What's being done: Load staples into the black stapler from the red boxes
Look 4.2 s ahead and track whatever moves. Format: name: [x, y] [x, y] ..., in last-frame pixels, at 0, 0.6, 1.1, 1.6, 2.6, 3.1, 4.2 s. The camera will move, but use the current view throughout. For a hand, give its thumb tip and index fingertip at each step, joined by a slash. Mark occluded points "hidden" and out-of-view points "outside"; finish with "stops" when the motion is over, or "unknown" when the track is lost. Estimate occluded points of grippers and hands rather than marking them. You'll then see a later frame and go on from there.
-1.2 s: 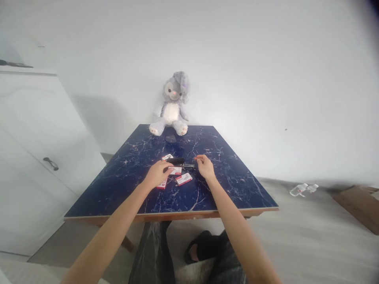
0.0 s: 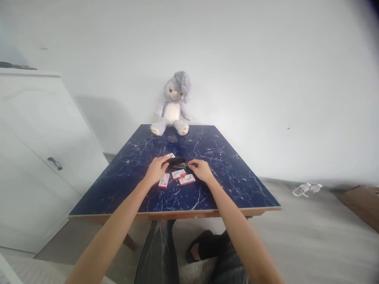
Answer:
left hand: [167, 163]/[171, 158] [168, 166]/[168, 157] [167, 167]/[168, 159] [168, 168]/[167, 159] [169, 168]/[168, 158] [169, 169]/[168, 160] [176, 168]/[174, 160]
right hand: [192, 166]/[188, 164] [200, 161]/[200, 159] [199, 161]/[199, 158] [196, 164]/[198, 163] [191, 166]/[195, 166] [190, 166]/[194, 166] [185, 165]/[186, 163]

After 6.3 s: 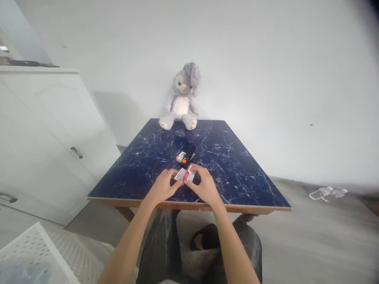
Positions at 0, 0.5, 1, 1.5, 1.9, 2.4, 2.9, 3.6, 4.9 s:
red and white staple box: [189, 174] [185, 175] [183, 174] [176, 171] [175, 163] [180, 159] [181, 157] [182, 159] [183, 155]
red and white staple box: [180, 175] [180, 180] [180, 179] [177, 173] [176, 168] [180, 164] [182, 163] [182, 165] [184, 160]
red and white staple box: [181, 156] [181, 156] [181, 156] [181, 156] [181, 156] [185, 152] [185, 150] [184, 151] [185, 148]
left hand: [181, 181]/[180, 176] [181, 185]/[182, 172] [181, 185]/[179, 172] [171, 184]/[172, 170] [174, 172]/[174, 161] [181, 168]/[180, 157] [183, 167]/[182, 150] [185, 170]/[183, 148] [184, 165]/[183, 153]
right hand: [188, 180]/[189, 170] [186, 183]/[185, 168] [186, 182]/[185, 168] [175, 181]/[176, 168] [187, 159]/[191, 154] [189, 151]/[191, 150] [189, 151]/[191, 151] [190, 151]/[190, 152] [204, 144]/[195, 150]

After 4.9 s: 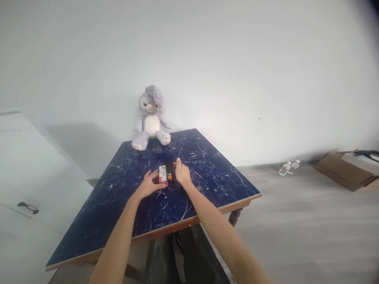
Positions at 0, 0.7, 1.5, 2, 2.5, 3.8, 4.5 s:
black stapler with orange button: [170, 173] [170, 174] [167, 178] stops
left hand: [164, 186]/[162, 174] [165, 187]/[155, 169] [164, 193]/[156, 171] stops
right hand: [178, 160]/[172, 167] [188, 158]/[179, 159] [169, 166]/[170, 165] [167, 168]/[169, 171] [168, 168]/[166, 168] [174, 167]/[172, 174] [179, 179]/[176, 177]

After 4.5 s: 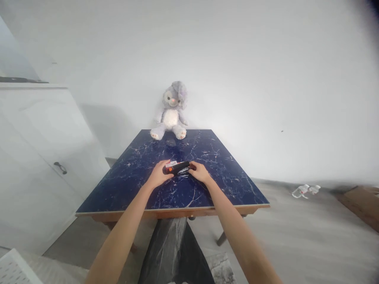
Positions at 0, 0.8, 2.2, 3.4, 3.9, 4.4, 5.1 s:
left hand: [172, 175]/[171, 160] [165, 170]/[171, 170] [166, 173]/[173, 169] [164, 172]/[172, 169] [164, 172]/[171, 169] [165, 170]/[171, 169] [174, 172]/[176, 167]

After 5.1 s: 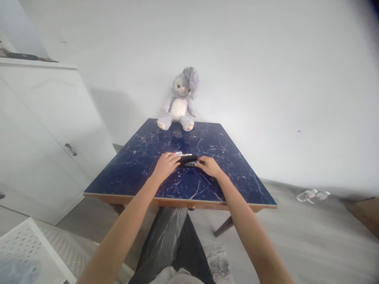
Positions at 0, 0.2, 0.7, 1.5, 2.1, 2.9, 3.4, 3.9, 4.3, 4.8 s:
red and white staple box: [178, 154] [178, 153] [177, 152] [177, 152] [177, 152] [175, 153] [173, 153] [166, 149] stops
left hand: [179, 164]/[182, 159] [179, 163]/[180, 159] [177, 161]/[181, 158] [179, 166]/[181, 157] [169, 154]/[171, 149] [171, 157]/[172, 154] [172, 156]/[171, 156] [161, 152]/[162, 148] [159, 153]/[161, 152] [163, 153]/[162, 152]
right hand: [195, 164]/[197, 164] [196, 163]/[197, 163] [199, 164]/[199, 163] [194, 167]/[195, 166] [198, 167]/[194, 165] [201, 167]/[198, 165] [203, 167]/[199, 166] [203, 164]/[201, 163] [203, 159]/[202, 159] [202, 160]/[202, 161]

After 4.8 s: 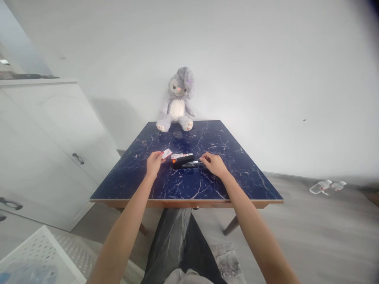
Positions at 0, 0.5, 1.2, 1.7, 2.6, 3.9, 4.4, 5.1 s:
red and white staple box: [166, 153] [168, 151] [172, 155] [170, 156] [175, 156] [169, 152] [169, 161] [173, 165]
left hand: [162, 155]/[162, 154] [164, 154]/[164, 150] [169, 155]/[167, 154] [166, 157]/[162, 158] [169, 160]/[168, 158] [165, 155]/[164, 153] [167, 160]/[168, 157] [173, 165]/[174, 160]
right hand: [201, 159]/[202, 160] [202, 160]/[200, 160] [198, 154]/[198, 152] [180, 151]/[180, 149] [182, 152]/[180, 150] [192, 149]/[189, 145] [203, 163]/[204, 158] [201, 166]/[200, 163]

